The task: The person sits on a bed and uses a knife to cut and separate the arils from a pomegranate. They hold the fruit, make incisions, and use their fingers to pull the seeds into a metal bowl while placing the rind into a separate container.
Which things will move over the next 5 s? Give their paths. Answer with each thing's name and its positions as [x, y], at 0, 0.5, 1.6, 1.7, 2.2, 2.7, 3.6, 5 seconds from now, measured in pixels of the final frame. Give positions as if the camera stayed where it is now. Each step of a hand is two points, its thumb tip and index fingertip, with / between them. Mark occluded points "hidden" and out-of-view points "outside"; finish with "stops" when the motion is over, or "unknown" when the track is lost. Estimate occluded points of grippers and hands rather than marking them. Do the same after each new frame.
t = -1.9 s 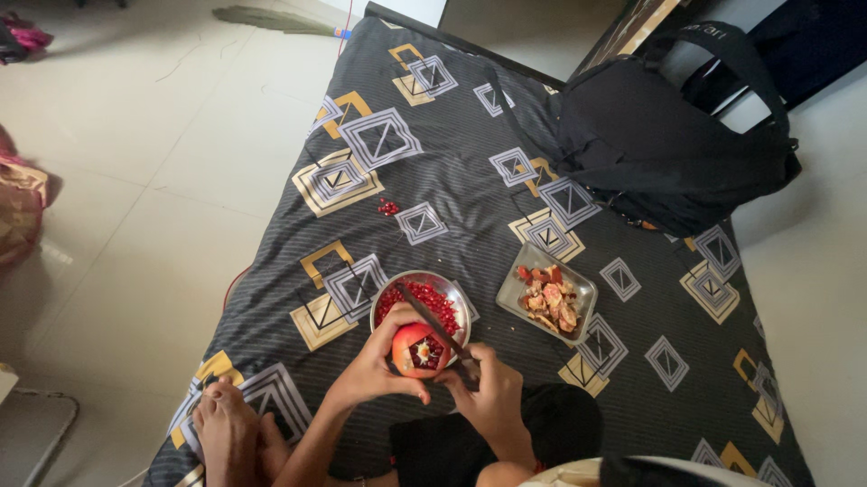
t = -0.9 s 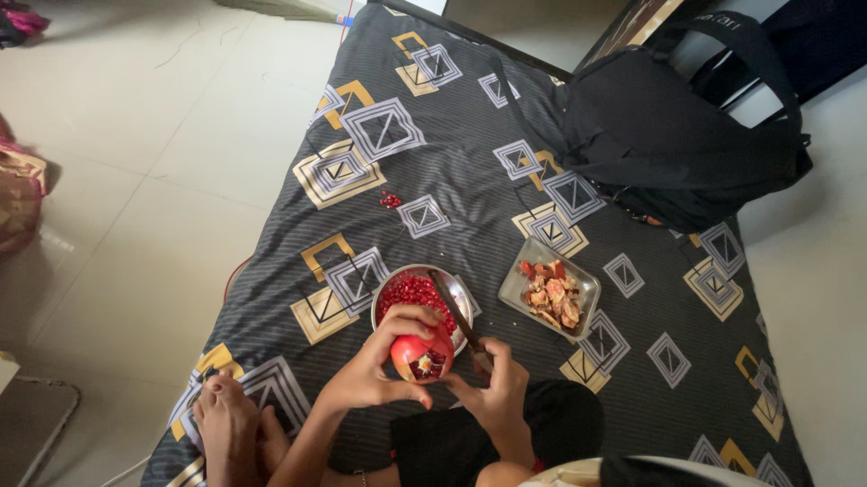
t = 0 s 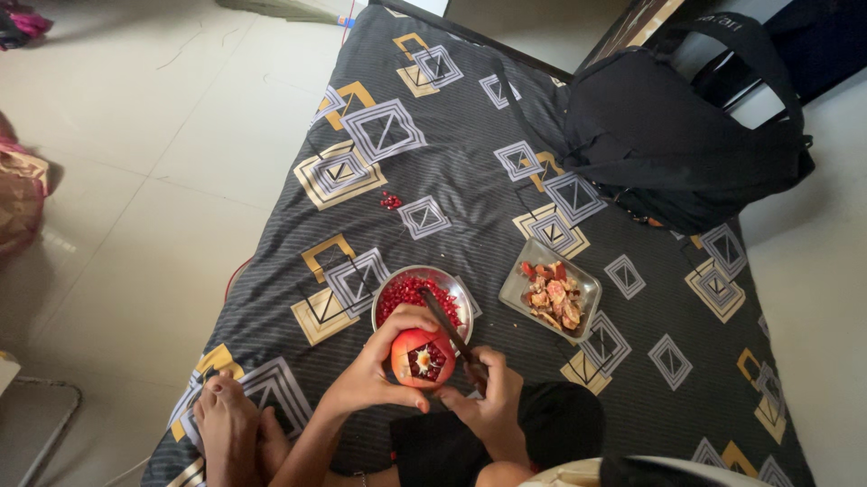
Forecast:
kitchen knife: [452, 334] [447, 328] [446, 327] [446, 327] [449, 326] [442, 312] [430, 314] [430, 307]
left hand: [427, 412]/[432, 327] [421, 401]/[433, 324] [418, 389]/[418, 316] [416, 389]/[418, 320] [420, 388]/[420, 317] [423, 386]/[426, 307] [431, 390]/[432, 315] [438, 394]/[436, 313]
right hand: [436, 390]/[471, 353] [430, 389]/[465, 355] [422, 388]/[458, 353] [423, 388]/[459, 353] [425, 382]/[457, 353] [446, 370]/[459, 342] [458, 362]/[453, 321] [424, 390]/[456, 311]

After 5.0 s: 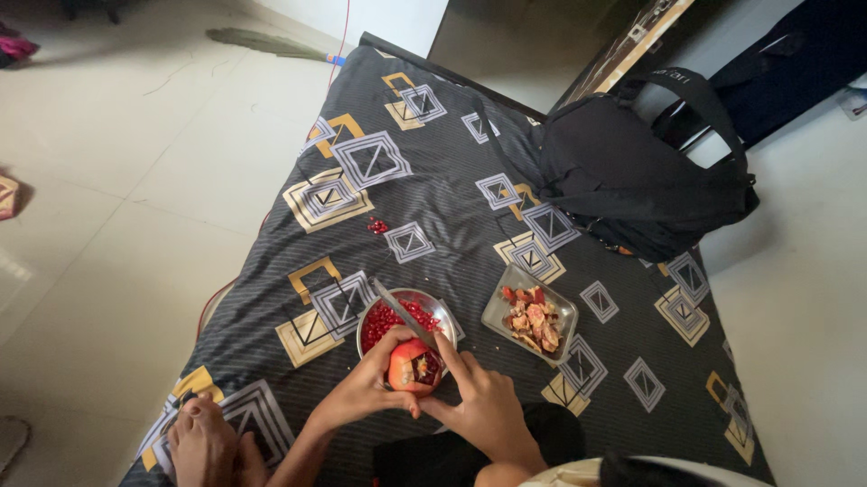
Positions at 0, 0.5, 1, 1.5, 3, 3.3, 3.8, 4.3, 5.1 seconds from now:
red pomegranate with cut top: [415, 368] [411, 364] [410, 368] [414, 369] [417, 370] [417, 373] [416, 372] [429, 391] [422, 391]
kitchen knife: [416, 327] [421, 327] [417, 330] [424, 332] [427, 331] [428, 336] [423, 334] [449, 375] [427, 372]
left hand: [422, 413]/[421, 334] [421, 407]/[418, 330] [418, 413]/[419, 335] [422, 413]/[422, 332] [427, 412]/[423, 335] [424, 416]/[425, 339] [424, 417]/[422, 338] [440, 449]/[433, 361] [422, 450]/[428, 362]
right hand: [408, 410]/[441, 331] [410, 400]/[447, 337] [405, 407]/[442, 338] [407, 405]/[447, 340] [417, 404]/[457, 346] [415, 407]/[457, 353] [412, 407]/[452, 345] [434, 418]/[483, 400] [471, 422]/[465, 385]

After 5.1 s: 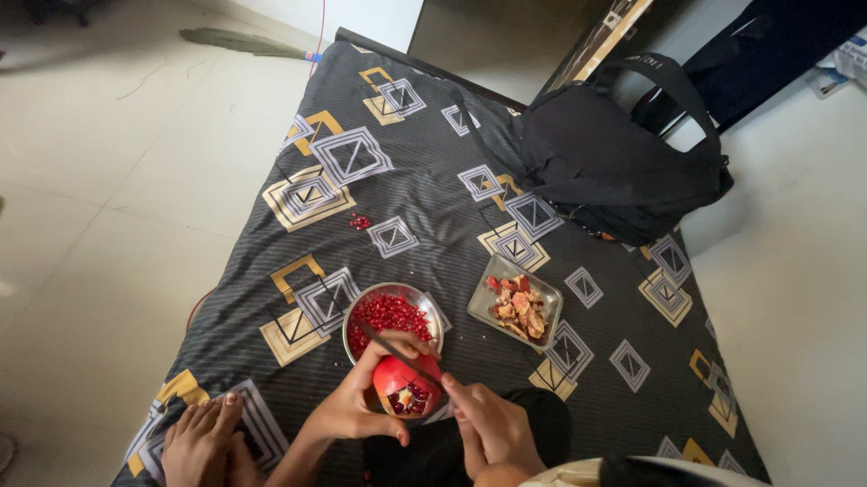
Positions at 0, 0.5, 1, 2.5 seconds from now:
red pomegranate with cut top: [406, 384] [408, 383] [413, 380] [400, 364]
kitchen knife: [412, 365] [408, 356] [421, 355] [500, 379]
left hand: [408, 442]/[412, 355] [415, 441]/[422, 350] [424, 428]/[427, 347] [405, 417]/[400, 331]
right hand: [457, 413]/[449, 376] [463, 410]/[445, 370] [472, 412]/[452, 373] [487, 414]/[496, 379]

